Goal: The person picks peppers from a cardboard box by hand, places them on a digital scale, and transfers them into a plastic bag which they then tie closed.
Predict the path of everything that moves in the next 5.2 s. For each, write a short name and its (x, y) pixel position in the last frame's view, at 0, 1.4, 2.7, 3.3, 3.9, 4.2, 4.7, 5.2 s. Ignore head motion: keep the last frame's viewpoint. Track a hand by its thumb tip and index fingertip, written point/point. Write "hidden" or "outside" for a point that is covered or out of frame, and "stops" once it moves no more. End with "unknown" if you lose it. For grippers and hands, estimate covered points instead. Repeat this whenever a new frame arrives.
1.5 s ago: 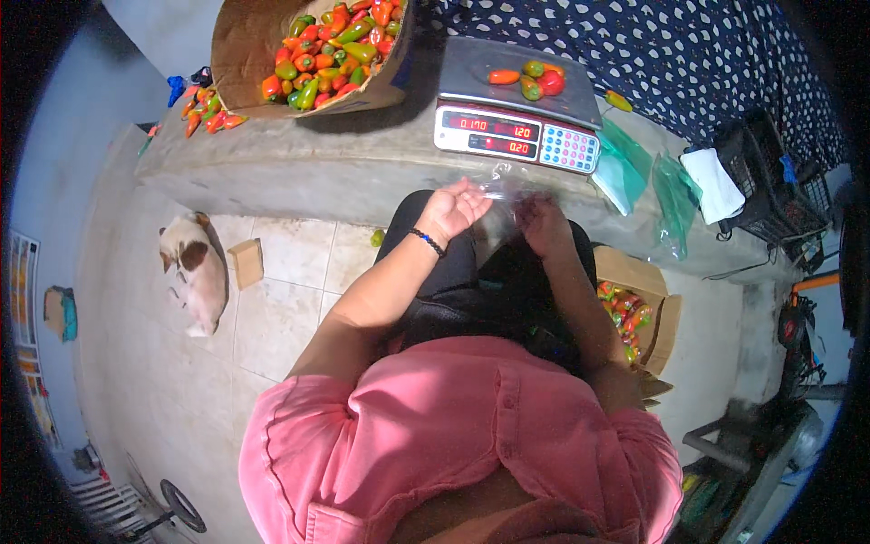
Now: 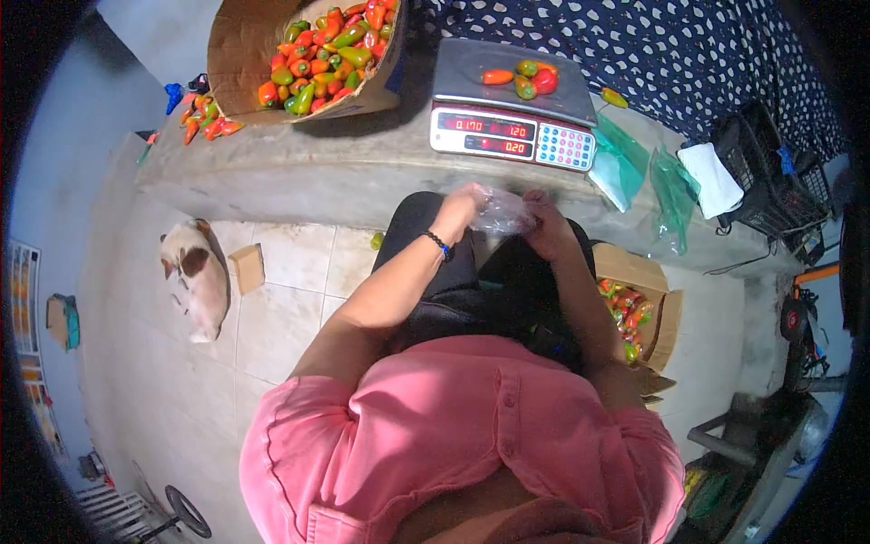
clear plastic bag: (503, 212) (513, 196) (517, 201) (518, 203) (500, 208) (500, 216) stops
handful of green and red peppers: (536, 79) (527, 73) (528, 80) (528, 80) (493, 179) (490, 196) (489, 196) (496, 196)
left hand: (484, 192)/(490, 196) (483, 207)/(489, 191) (489, 211)/(499, 191) (487, 213)/(495, 194) (486, 201)/(496, 183) (482, 199)/(491, 182) (479, 200)/(482, 177) (484, 209)/(483, 175)
right hand: (527, 206)/(524, 194) (520, 108)/(547, 67) (528, 108)/(529, 73) (533, 99)/(529, 78) (501, 201)/(489, 171) (506, 207)/(489, 198) (499, 200)/(483, 195) (510, 181)/(491, 179)

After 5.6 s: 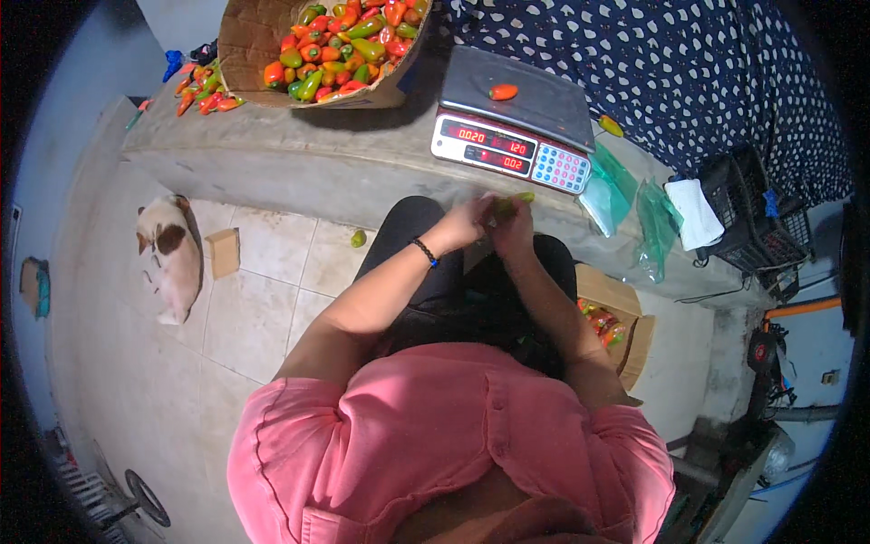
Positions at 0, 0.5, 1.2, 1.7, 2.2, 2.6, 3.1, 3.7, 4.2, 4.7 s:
clear plastic bag: (489, 228) (501, 211) (495, 212) (493, 189) (510, 164) (548, 187) (557, 248) (571, 248) (584, 249) (582, 266)
handful of green and red peppers: (504, 209) (492, 205) (493, 206) (484, 214) (493, 212) (533, 230) (537, 274) (555, 276) (560, 278) (565, 298)
orange-red pepper: (503, 92) (503, 92) (514, 181) (498, 233) (492, 245) (551, 247) hidden hidden hidden hidden
left hand: (479, 217)/(494, 195) (473, 214)/(485, 180) (479, 214)/(488, 181) (465, 168)/(492, 140) (469, 124)/(498, 129) (510, 182)/(501, 174) (546, 230)/(567, 178) (543, 286)/(558, 251) (545, 286)/(558, 262) (537, 286)/(564, 267)
right hand: (511, 200)/(497, 193) (505, 153)/(500, 138) (524, 180)/(520, 169) (519, 197)/(526, 190) (573, 152)/(560, 147) (617, 176)/(605, 168) (590, 232)/(579, 220) (604, 224)/(602, 231) (627, 228)/(627, 229) (625, 242)/(625, 244)

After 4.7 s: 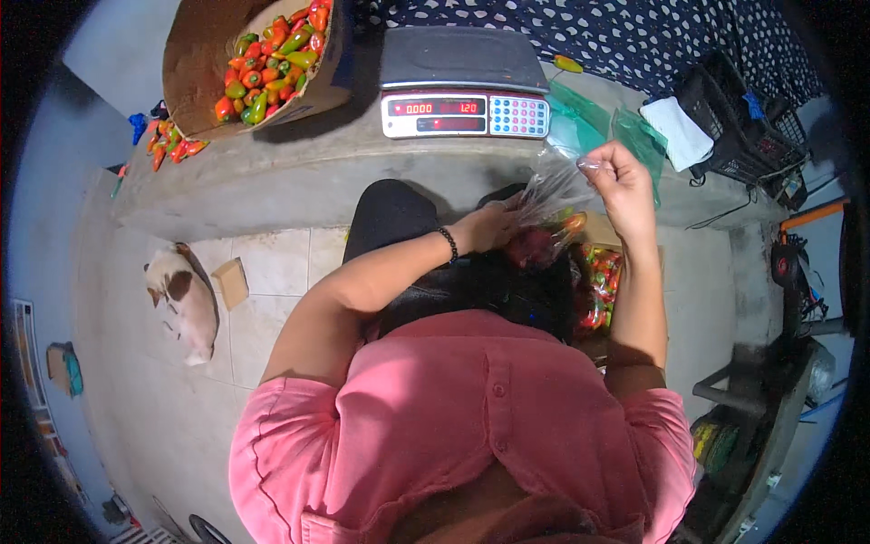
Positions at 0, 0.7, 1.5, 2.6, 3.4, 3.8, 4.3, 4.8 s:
clear plastic bag: (553, 204) (605, 247) (517, 220) (472, 195) (435, 186) (461, 117) (467, 142) (438, 140)
handful of green and red peppers: (544, 241) (601, 298) (485, 258) (504, 256) (481, 267) (466, 226) (473, 257) (436, 177)
left hand: (519, 237)/(541, 210) (554, 272)/(574, 273) (474, 173)/(471, 159) (481, 303)/(541, 221) (519, 249)/(525, 249) (488, 203)/(490, 187) (496, 228)/(504, 209) (403, 111)/(404, 145)
right hand: (583, 165)/(585, 168) (629, 234)/(641, 221) (646, 188)/(643, 199) (468, 152)/(482, 140) (418, 124)/(434, 116) (438, 160)/(439, 154) (436, 118)/(432, 117) (453, 244)/(457, 152)

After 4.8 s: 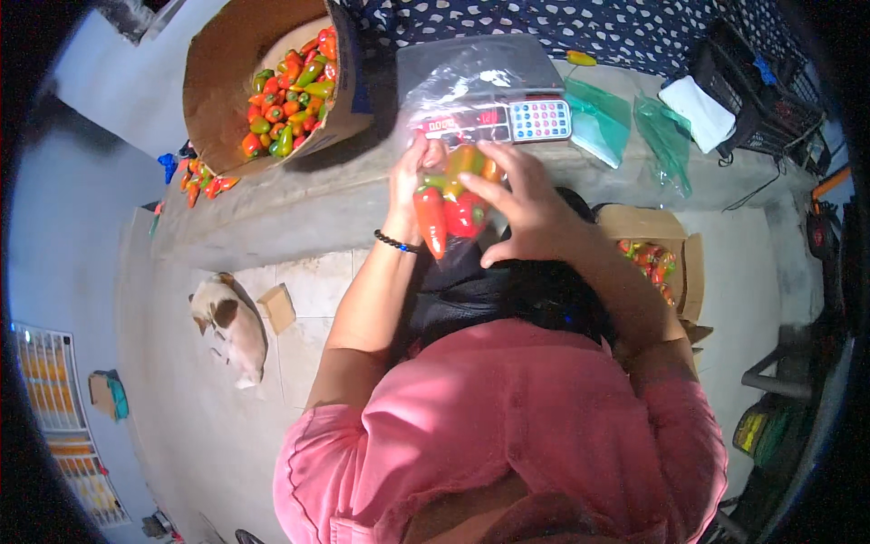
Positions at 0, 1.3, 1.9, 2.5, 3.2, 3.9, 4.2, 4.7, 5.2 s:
clear plastic bag: (455, 156) (468, 187) (472, 184) (471, 190) (474, 185) (480, 185) (476, 190) (478, 185) (471, 178)
handful of green and red peppers: (459, 193) (470, 198) (476, 196) (478, 208) (482, 201) (484, 204) (479, 199) (486, 202) (484, 195)
orange-red pepper: (431, 220) (479, 225) (477, 214) (473, 197) (493, 196) (492, 180) (481, 223) (483, 210) (485, 196)
left hand: (419, 132)/(425, 165) (442, 181)/(457, 192) (448, 184)/(460, 196) (446, 189)/(452, 192) (450, 184)/(458, 188) (453, 183)/(455, 184) (451, 188)/(463, 187) (456, 181)/(464, 181) (449, 179)/(459, 180)
right hand: (483, 258)/(474, 167) (496, 213)/(496, 181) (500, 203)/(485, 198) (498, 216)/(488, 188) (492, 210)/(485, 184) (505, 185)/(485, 198) (498, 202)/(484, 191) (495, 196)/(477, 202) (497, 209)/(491, 183)

